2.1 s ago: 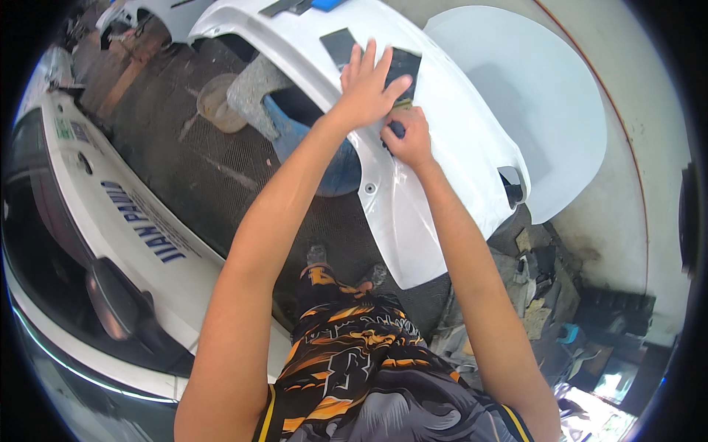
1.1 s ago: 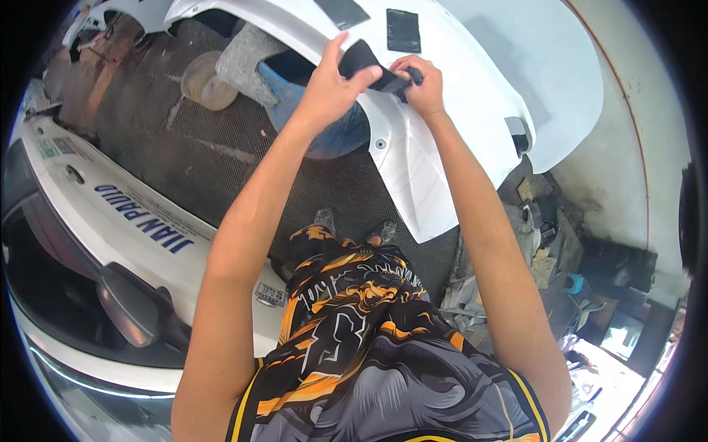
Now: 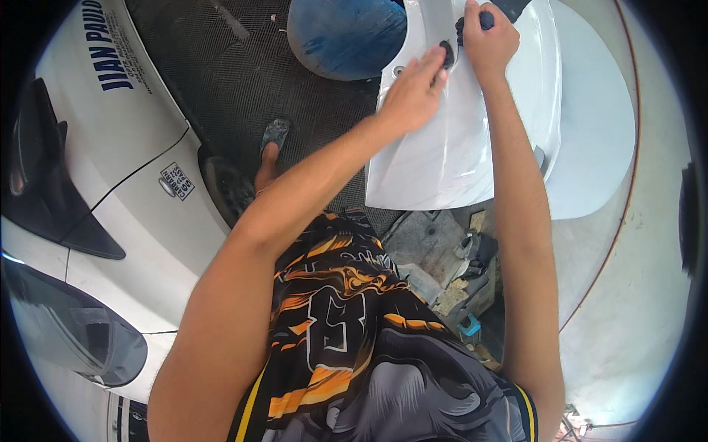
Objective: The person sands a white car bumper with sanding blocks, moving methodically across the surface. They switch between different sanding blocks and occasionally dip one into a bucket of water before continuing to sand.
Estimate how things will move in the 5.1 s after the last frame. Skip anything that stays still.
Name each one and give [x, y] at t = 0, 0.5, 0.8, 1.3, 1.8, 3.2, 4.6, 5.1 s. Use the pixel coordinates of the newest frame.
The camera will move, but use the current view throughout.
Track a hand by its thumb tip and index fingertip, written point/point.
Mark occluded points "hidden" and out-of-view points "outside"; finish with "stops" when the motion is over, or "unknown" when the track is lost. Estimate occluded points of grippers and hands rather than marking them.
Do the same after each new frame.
dark navy cloth: [478, 23] [480, 22] [481, 24] [484, 27] [484, 30] [488, 37] [488, 29] [470, 150]
black sandpaper sheet: [445, 54] [449, 61] [453, 67] [431, 26] [450, 63] [453, 70] [302, 55] [214, 167]
left hand: [444, 80]/[444, 52] [443, 83]/[447, 61] [443, 81]/[441, 63] [429, 45]/[428, 32] [453, 85]/[453, 64] [455, 79]/[448, 53] [310, 52]/[315, 36] [198, 161]/[204, 146]
right hand: [474, 4]/[480, 22] outside/[476, 16] [474, 1]/[481, 16] [475, 4]/[480, 19] [473, 7]/[480, 21] [482, 9]/[480, 23] [481, 6]/[481, 22] [491, 124]/[475, 133]

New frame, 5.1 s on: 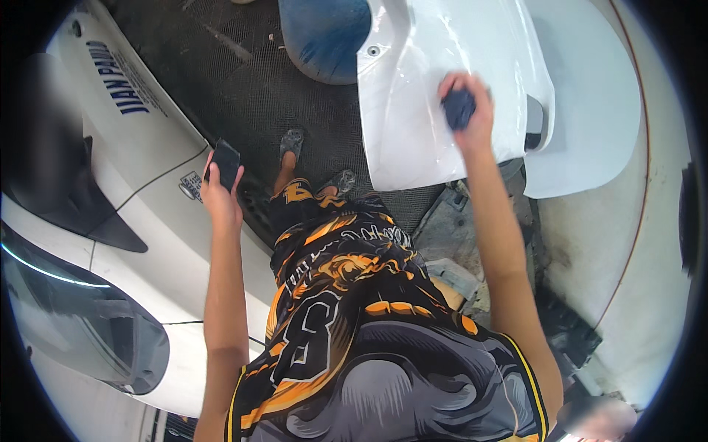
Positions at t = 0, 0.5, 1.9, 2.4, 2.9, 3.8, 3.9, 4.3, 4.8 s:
dark navy cloth: [458, 107] [416, 242] [388, 255] [368, 230] [324, 255] [383, 245] [405, 242] [468, 176] [407, 122]
black sandpaper sheet: [225, 165] [270, 100] outside outside outside stops
black sandpaper sheet: outside outside outside outside outside outside outside outside [203, 14]
left hand: [211, 161]/[216, 149] [262, 93]/[266, 81] outside outside outside outside outside outside [191, 19]/[202, 4]
right hand: [471, 77]/[458, 91] [426, 230]/[421, 230] [408, 256]/[395, 252] [388, 229]/[377, 224] [343, 257]/[334, 250] [398, 253]/[402, 244] [412, 251]/[422, 241] [484, 181]/[483, 167] [421, 109]/[421, 96]

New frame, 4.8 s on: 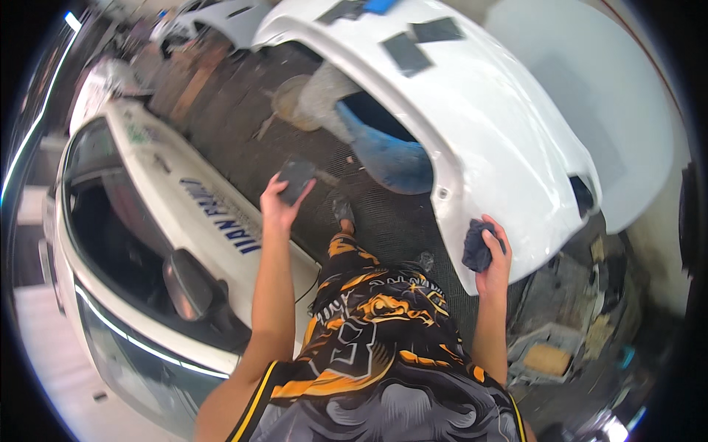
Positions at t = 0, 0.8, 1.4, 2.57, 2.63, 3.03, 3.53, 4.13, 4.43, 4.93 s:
dark navy cloth: [478, 245] [282, 136] [294, 102] [287, 109] [282, 108] [270, 86] [272, 72] [271, 77] [285, 129] [323, 235]
black sandpaper sheet: [294, 180] [238, 208] [219, 197] [218, 112] [223, 105] [263, 94] hidden hidden hidden [373, 261]
left hand: [285, 183]/[288, 166] [237, 204]/[238, 205] [216, 193]/[217, 193] [213, 117]/[217, 109] [224, 108]/[229, 99] [274, 84]/[283, 87] [277, 68]/[288, 74] [291, 82]/[294, 75] [328, 136]/[334, 147] [375, 236]/[375, 254]
right hand: [485, 233]/[484, 217] [288, 129]/[291, 116] [297, 101]/[304, 99] [289, 105]/[298, 112] [277, 105]/[290, 110] [259, 79]/[271, 83] [263, 67]/[273, 68] [281, 73]/[284, 76] [296, 129]/[299, 125] [330, 243]/[344, 245]

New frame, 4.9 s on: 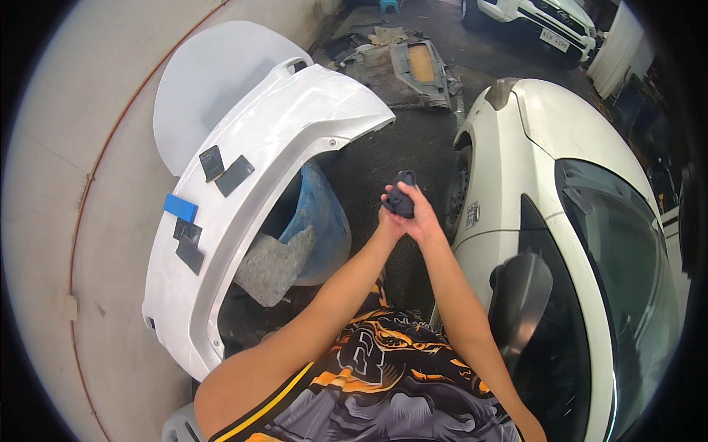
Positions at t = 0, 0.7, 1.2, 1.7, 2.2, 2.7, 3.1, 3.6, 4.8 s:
dark navy cloth: [400, 200] [418, 82] [396, 60] [386, 48] [346, 32] [305, 49] [303, 74] [303, 77] [300, 79]
black sandpaper sheet: [406, 178] hidden hidden hidden hidden [296, 50] [270, 68] [288, 77] [292, 77]
left hand: [389, 192]/[402, 184] [414, 91]/[422, 86] [388, 76]/[391, 75] [379, 68]/[379, 68] [346, 53]/[341, 54] [295, 61]/[293, 58] [272, 66]/[261, 71] [298, 79]/[288, 74] [288, 74]/[290, 81]
right hand: [401, 183]/[400, 182] [424, 66]/[415, 69] [399, 48]/[388, 53] [381, 41]/[375, 46] [340, 21]/[334, 31] [294, 49]/[297, 55] [303, 73]/[292, 81] [305, 73]/[299, 86] [307, 75]/[295, 88]

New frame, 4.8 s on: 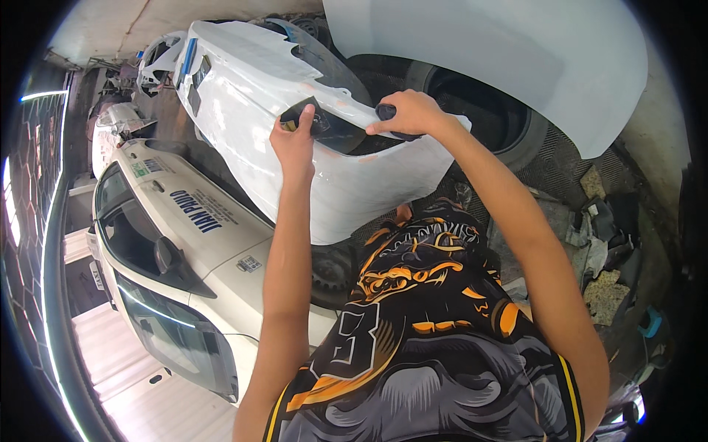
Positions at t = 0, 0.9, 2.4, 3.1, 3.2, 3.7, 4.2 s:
dark navy cloth: [391, 117] [459, 148] [405, 142] [404, 141] [404, 142] [408, 143] [394, 196]
black sandpaper sheet: [300, 116] [271, 158] [301, 152] [326, 154] [288, 145] [286, 147] [352, 161]
left hand: [313, 107]/[307, 111] [266, 154]/[267, 154] [318, 145]/[307, 159] [340, 173]/[343, 150] [311, 161]/[307, 139] [301, 161]/[294, 141] [345, 161]/[347, 157]
right hand: [369, 134]/[384, 107] [444, 133]/[446, 135] [387, 146]/[391, 115] [388, 144]/[390, 112] [388, 146]/[390, 114] [391, 143]/[397, 110] [373, 172]/[373, 177]

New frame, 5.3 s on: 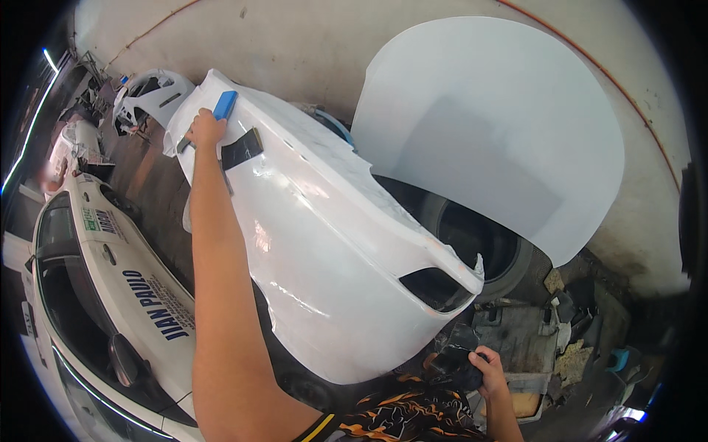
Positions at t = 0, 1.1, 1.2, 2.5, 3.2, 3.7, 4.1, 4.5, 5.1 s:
dark navy cloth: [465, 372] [511, 341] [509, 342] [419, 303] [431, 279] [429, 278] [431, 276] stops
black sandpaper sheet: [459, 340] [487, 325] [486, 326] [408, 328] [422, 317] [409, 314] [418, 313] [388, 299] [429, 313]
blue sanding block: [223, 107] [486, 348] [484, 351] hidden [420, 322] [404, 317] [412, 318] [381, 304] [417, 323]
left hand: [226, 121]/[208, 114] [476, 355]/[482, 325] [473, 358]/[481, 328] [410, 322]/[411, 303] [406, 323]/[415, 305] [396, 323]/[402, 305] [403, 323]/[414, 308] [392, 319]/[399, 302] [415, 315]/[422, 301]
right hand: [470, 355]/[471, 357] [501, 329]/[484, 333] [498, 331]/[481, 335] [418, 304]/[417, 303] [435, 292]/[436, 276] [434, 292]/[433, 277] [436, 291]/[436, 274] stops

